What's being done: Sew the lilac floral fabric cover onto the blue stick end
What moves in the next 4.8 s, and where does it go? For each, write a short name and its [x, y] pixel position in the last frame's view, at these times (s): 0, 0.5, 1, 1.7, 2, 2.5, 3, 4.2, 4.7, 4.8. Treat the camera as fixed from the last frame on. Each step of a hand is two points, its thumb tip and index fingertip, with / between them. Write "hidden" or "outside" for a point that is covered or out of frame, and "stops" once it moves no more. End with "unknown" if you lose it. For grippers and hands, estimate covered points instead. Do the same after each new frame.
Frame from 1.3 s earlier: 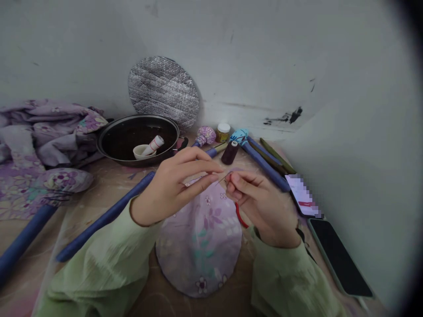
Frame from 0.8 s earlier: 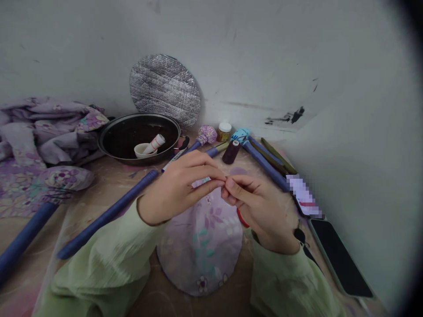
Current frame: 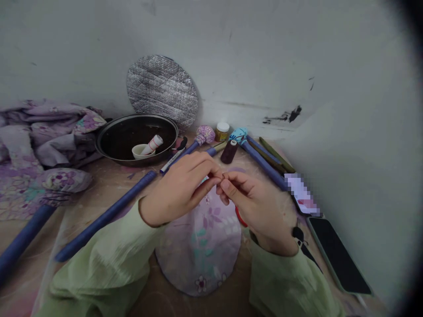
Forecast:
sewing needle: hidden hidden hidden hidden hidden hidden [206, 163] hidden [213, 197] [214, 197]
short piece of dark thread: [222, 177] [226, 173] [225, 174] [229, 181] [227, 182] [222, 178] [224, 167] [216, 186] stops
left hand: [219, 179]/[218, 182] [218, 176]/[225, 172] [217, 179]/[224, 175] [223, 192]/[222, 190] [221, 188]/[225, 184] [217, 180]/[216, 185] [198, 165]/[197, 169] [215, 187]/[214, 193] stops
right hand: [220, 178]/[218, 190] [226, 180]/[234, 186] [226, 176]/[231, 190] [231, 182]/[233, 197] [232, 185]/[232, 197] [231, 180]/[230, 191] [246, 166]/[249, 165] [216, 188]/[213, 189] [219, 186]/[217, 193] [221, 185]/[219, 192]

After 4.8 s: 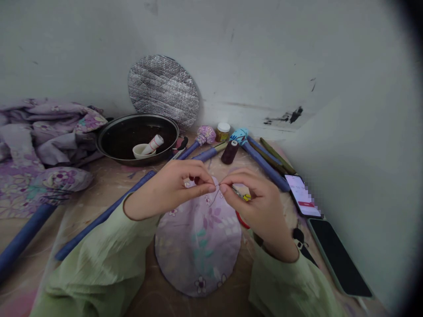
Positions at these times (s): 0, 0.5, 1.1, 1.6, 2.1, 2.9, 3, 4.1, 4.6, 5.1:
dark maroon thread spool: [229, 152] [229, 152] [229, 152] [229, 152] [229, 152] [229, 152] [229, 152] [231, 150] [244, 164] [275, 196]
sewing needle: [214, 197] [215, 194] [214, 185] [210, 186] [202, 184] hidden hidden hidden hidden hidden
short piece of dark thread: [218, 186] [218, 183] [221, 182] [254, 169] hidden hidden hidden hidden hidden hidden
left hand: [215, 188]/[214, 193] [213, 188]/[210, 195] [210, 187]/[206, 195] [207, 187]/[203, 194] [199, 184]/[196, 191] [210, 231]/[208, 234] [210, 234]/[209, 237] [207, 181]/[202, 187] [228, 205]/[225, 199] [233, 206]/[234, 197]
right hand: [222, 186]/[220, 193] [223, 183]/[221, 191] [227, 179]/[227, 185] [258, 163]/[254, 171] [284, 145]/[273, 158] [236, 116]/[239, 113] [231, 114]/[234, 112] [231, 143]/[233, 139] unknown

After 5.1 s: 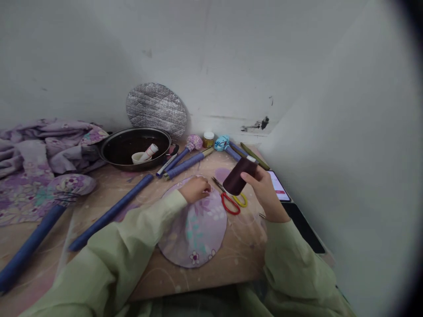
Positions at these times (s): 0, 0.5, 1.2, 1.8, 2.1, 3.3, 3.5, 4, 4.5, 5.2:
dark maroon thread spool: [239, 176] [220, 183] [197, 162] [200, 162] [200, 165] [194, 159] [197, 161] [213, 177] [223, 172] [240, 175]
left hand: [217, 195]/[218, 188] [227, 206]/[223, 169] [202, 173]/[203, 161] [198, 166]/[206, 169] [203, 173]/[207, 166] [200, 169]/[197, 157] [203, 173]/[200, 161] [211, 185]/[215, 173] [227, 177]/[228, 171] [241, 175]/[240, 170]
right hand: [240, 173]/[241, 167] [239, 182]/[228, 163] [225, 168]/[224, 166] [216, 174]/[216, 171] [220, 172]/[216, 175] [208, 176]/[205, 180] [219, 172]/[216, 181] [258, 153]/[255, 160] [306, 162]/[307, 167] [310, 170]/[304, 176]

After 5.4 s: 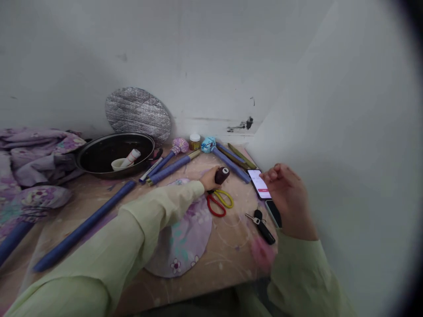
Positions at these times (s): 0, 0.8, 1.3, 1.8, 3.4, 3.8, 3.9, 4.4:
left hand: [225, 178]/[223, 173] [216, 175]/[216, 170] [206, 198]/[205, 196] [192, 181]/[188, 183] [137, 201]/[134, 200] [108, 193]/[105, 192] [117, 192]/[115, 190] [169, 188]/[168, 189]
right hand: [281, 165]/[276, 172] [362, 147]/[359, 160] [267, 161]/[261, 175] [225, 181]/[221, 194] unknown

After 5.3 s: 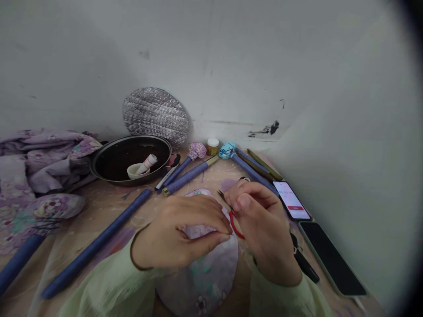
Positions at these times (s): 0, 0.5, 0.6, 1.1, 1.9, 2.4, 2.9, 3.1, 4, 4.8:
sewing needle: [232, 234] [231, 235] [231, 235] [232, 237] [232, 240] [219, 216] [216, 209] [218, 210] [216, 210] [213, 201]
left hand: [232, 244]/[243, 247] [233, 239]/[239, 246] [233, 239]/[239, 245] [232, 241]/[240, 248] [233, 240]/[237, 249] [221, 222]/[219, 224] [217, 213]/[217, 215] [219, 215]/[222, 216] [213, 215]/[224, 210] [212, 206]/[214, 207]
right hand: [232, 196]/[240, 198] [238, 188]/[237, 195] [238, 187]/[235, 191] [236, 192]/[235, 204] [238, 188]/[237, 204] [254, 178]/[247, 194] [231, 200]/[234, 192] [227, 200]/[233, 194] [221, 200]/[229, 194] [211, 208]/[211, 212]

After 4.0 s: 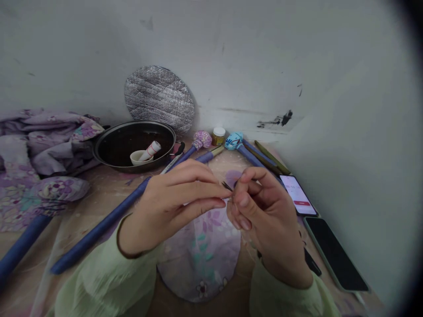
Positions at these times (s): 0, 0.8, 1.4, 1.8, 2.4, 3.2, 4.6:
sewing needle: [227, 201] [225, 192] [227, 191] [232, 199] [235, 201] stops
left hand: [224, 206]/[238, 202] [222, 197]/[226, 198] [225, 196]/[228, 198] [231, 202]/[232, 204] [234, 203]/[237, 203] [238, 208]/[240, 207] [237, 207]/[240, 207]
right hand: [235, 190]/[243, 184] [221, 199]/[221, 203] [230, 198]/[229, 204] [234, 201]/[234, 205] [235, 203]/[235, 209] [236, 204]/[237, 209] [237, 206]/[240, 216]

